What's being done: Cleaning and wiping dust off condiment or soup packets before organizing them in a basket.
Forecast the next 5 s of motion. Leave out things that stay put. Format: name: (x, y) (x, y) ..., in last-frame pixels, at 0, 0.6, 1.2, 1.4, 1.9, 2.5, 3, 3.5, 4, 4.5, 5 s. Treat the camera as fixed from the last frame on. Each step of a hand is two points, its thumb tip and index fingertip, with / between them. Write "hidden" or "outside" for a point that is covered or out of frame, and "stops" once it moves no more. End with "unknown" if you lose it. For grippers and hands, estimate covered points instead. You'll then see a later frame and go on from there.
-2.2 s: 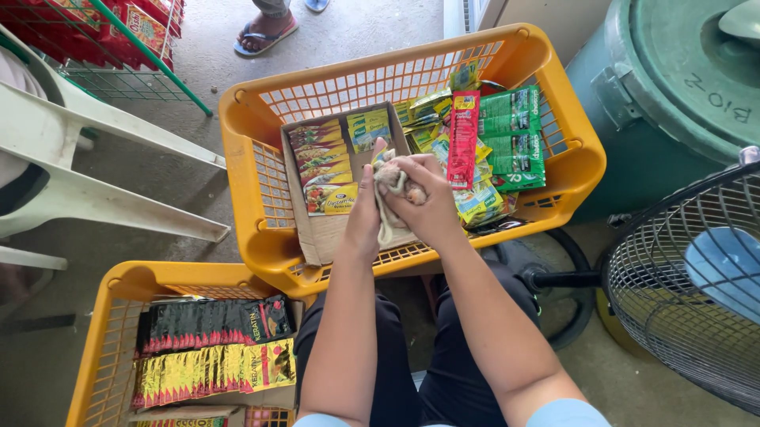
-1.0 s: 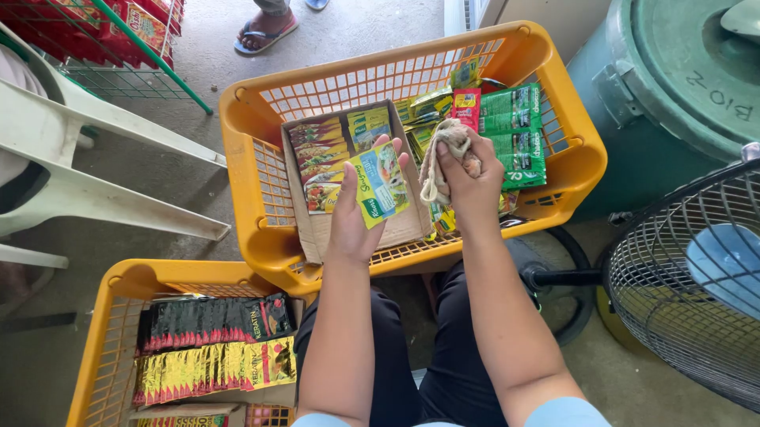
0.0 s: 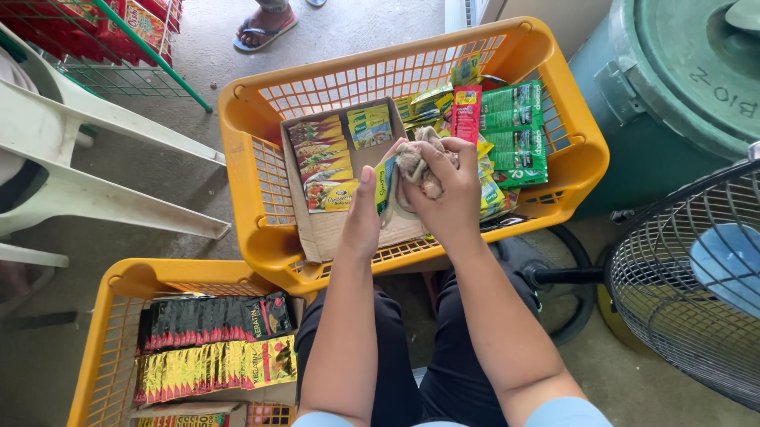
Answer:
beige wiping cloth: (418, 166) (397, 179) (420, 165) (410, 173) (398, 175) (388, 192) (379, 189) (425, 161) (413, 162) (400, 180) (437, 152)
yellow-green Knorr soup packet: (385, 185) (374, 185) (382, 188) (375, 189) (372, 181) (345, 176) (340, 176) (338, 179) (354, 182) (362, 168) (370, 185)
left hand: (366, 169)/(403, 141) (359, 167)/(395, 140) (364, 169)/(398, 137) (350, 168)/(389, 140) (356, 166)/(389, 135) (332, 163)/(331, 131) (319, 167)/(323, 129) (291, 171)/(306, 131) (308, 170)/(335, 130) (379, 163)/(375, 148) (370, 167)/(367, 164)
right hand: (405, 174)/(413, 146) (389, 192)/(390, 163) (406, 178)/(414, 146) (396, 185)/(402, 153) (389, 190)/(391, 159) (392, 217)/(376, 208) (372, 217)/(361, 198) (407, 176)/(412, 153) (405, 178)/(412, 148) (387, 197)/(390, 163) (435, 152)/(452, 128)

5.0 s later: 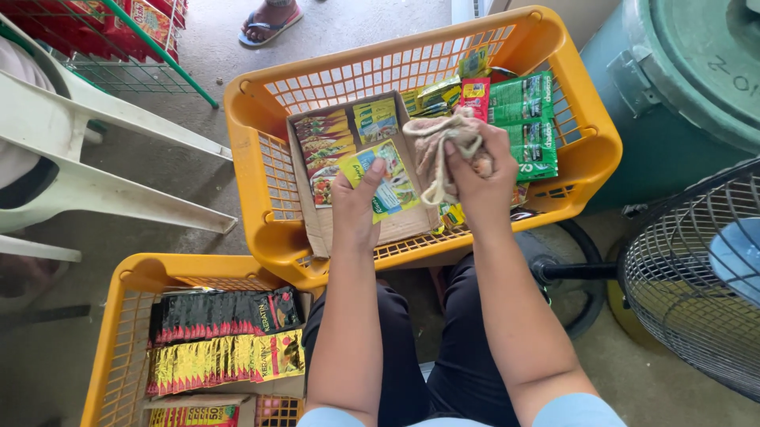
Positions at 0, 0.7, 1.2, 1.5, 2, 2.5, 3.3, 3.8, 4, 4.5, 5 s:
beige wiping cloth: (446, 147) (425, 165) (391, 180) (381, 190) (387, 176) (408, 151) (384, 206) (402, 171) (372, 191) (373, 188) (383, 180)
yellow-green Knorr soup packet: (379, 180) (379, 188) (368, 195) (358, 191) (369, 208) (384, 204) (347, 190) (376, 196) (374, 197) (370, 200) (365, 203)
left hand: (379, 162)/(375, 159) (371, 163)/(362, 142) (328, 170)/(369, 129) (314, 162)/(355, 125) (329, 160)/(376, 129) (335, 169)/(395, 146) (294, 174)/(336, 131) (327, 172)/(383, 132) (319, 168)/(363, 135) (322, 167)/(364, 136) (318, 168)/(375, 139)
right hand: (445, 147)/(463, 122) (426, 165)/(430, 140) (383, 200)/(388, 164) (374, 224)/(365, 200) (386, 203)/(371, 180) (402, 181)/(391, 159) (391, 242)/(378, 217) (396, 197)/(390, 173) (373, 233)/(360, 214) (369, 228)/(363, 207) (379, 223)/(376, 193)

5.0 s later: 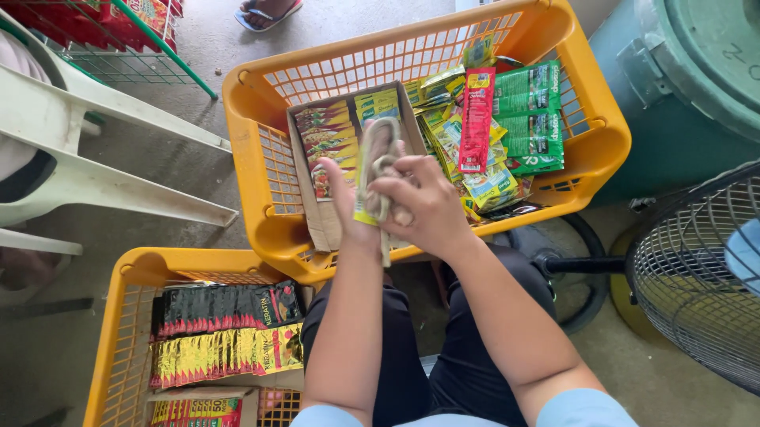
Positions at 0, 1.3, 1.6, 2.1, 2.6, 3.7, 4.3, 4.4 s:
beige wiping cloth: (381, 172) (370, 184) (399, 149) (415, 143) (388, 173) (391, 186) (404, 167) (404, 167)
yellow-green Knorr soup packet: (363, 196) (348, 181) (388, 208) (404, 204) (375, 202) (376, 212) (392, 205) (391, 207)
left hand: (314, 160)/(373, 128) (316, 157)/(355, 127) (347, 156)/(395, 129) (361, 164)/(403, 132) (335, 155)/(380, 139) (346, 153)/(392, 131) (364, 159)/(406, 145) (359, 155)/(408, 139)
right hand: (378, 216)/(373, 186) (366, 224)/(360, 190) (388, 185)/(393, 152) (396, 157)/(416, 138) (386, 228)/(384, 169) (378, 204)/(382, 163) (391, 176)/(398, 141) (392, 176)/(397, 142)

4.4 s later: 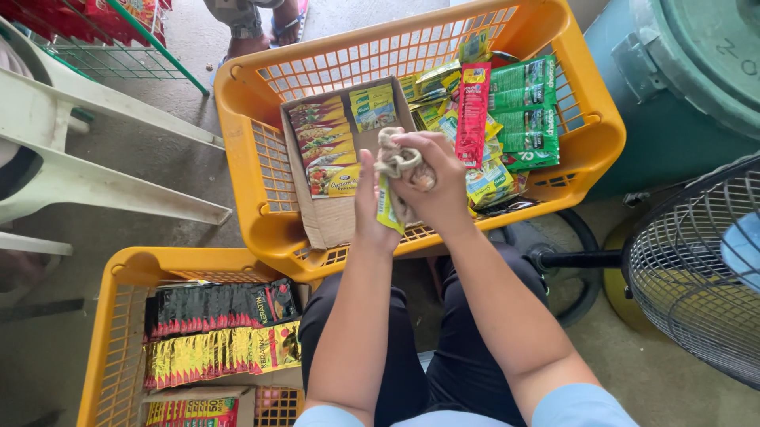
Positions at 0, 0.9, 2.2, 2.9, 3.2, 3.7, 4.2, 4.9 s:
beige wiping cloth: (401, 164) (391, 161) (474, 159) stops
yellow-green Knorr soup packet: (388, 204) (345, 191) (387, 149) (441, 116) (371, 111) (363, 113) (360, 114) (390, 117)
left hand: (356, 152)/(405, 135) (315, 158)/(331, 150) (397, 152)/(385, 145) (310, 171)/(309, 164) (312, 173)/(307, 170) (313, 173)/(308, 169) (315, 171)/(310, 167) (381, 164)/(336, 137)
right hand: (390, 173)/(395, 139) (389, 175)/(379, 144) (405, 143)/(412, 145) (455, 127)/(456, 122) (405, 113)/(402, 113) (381, 113)/(378, 111) (375, 108)/(371, 105) (454, 93)/(445, 83)

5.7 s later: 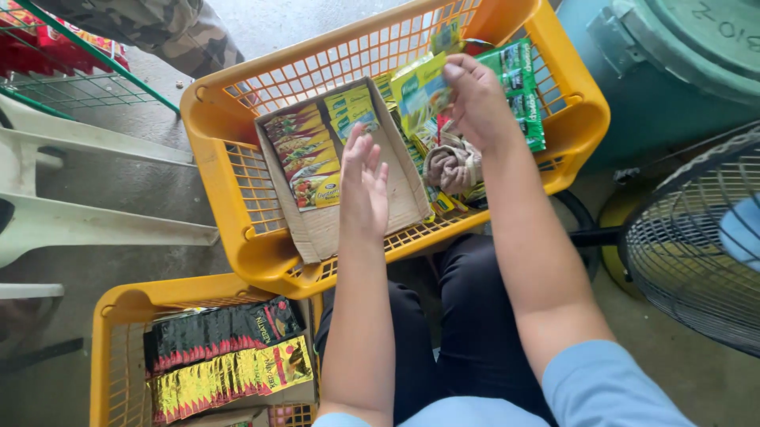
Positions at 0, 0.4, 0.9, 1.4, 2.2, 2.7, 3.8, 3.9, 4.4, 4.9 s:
beige wiping cloth: (452, 165) (452, 165) (441, 155) (383, 171) (351, 188) (368, 172) (399, 152) (380, 164) (379, 163) (388, 158)
yellow-green Knorr soup packet: (423, 93) (371, 132) (342, 149) (328, 169) (323, 160) (348, 158) (382, 198) (381, 197) (376, 193) (371, 189)
left hand: (367, 147)/(359, 122) (378, 147)/(376, 142) (341, 163)/(313, 147) (333, 182)/(325, 162) (284, 169)/(305, 125) (330, 162)/(345, 127) (364, 165)/(369, 130) (346, 155)/(361, 122) (347, 159)/(361, 127) (355, 162)/(364, 128)
right hand: (447, 70)/(444, 65) (437, 102)/(430, 92) (442, 155)/(445, 139) (376, 204)/(406, 179) (334, 227)/(329, 194) (353, 201)/(349, 182) (384, 160)/(385, 145) (367, 184)/(367, 170) (367, 181)/(367, 166) (380, 161)/(382, 143)

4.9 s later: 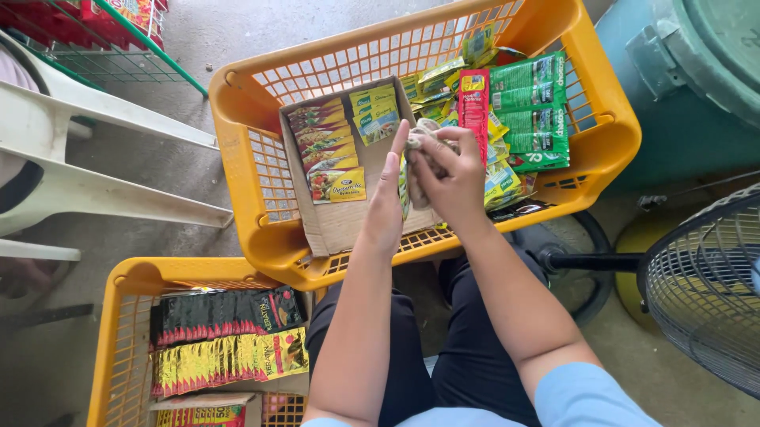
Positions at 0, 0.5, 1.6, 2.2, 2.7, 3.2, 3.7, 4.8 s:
beige wiping cloth: (423, 154) (415, 162) (415, 163) (409, 157) (420, 157) (411, 157) (402, 162) (415, 167)
yellow-green Knorr soup packet: (404, 184) hidden (398, 185) (399, 184) (399, 183) (391, 173) (390, 143) hidden
left hand: (392, 155)/(402, 122) (389, 157)/(403, 125) (374, 154)/(410, 132) (375, 149)/(422, 147) (384, 157)/(402, 126) (383, 156)/(403, 120) (374, 154)/(394, 118) (389, 161)/(408, 126)
right hand: (413, 157)/(418, 139) (400, 173)/(406, 154) (408, 167)/(413, 147) (400, 174)/(401, 155) (412, 156)/(417, 137) (399, 175)/(403, 153) (388, 194)/(385, 175) (399, 183)/(404, 173)

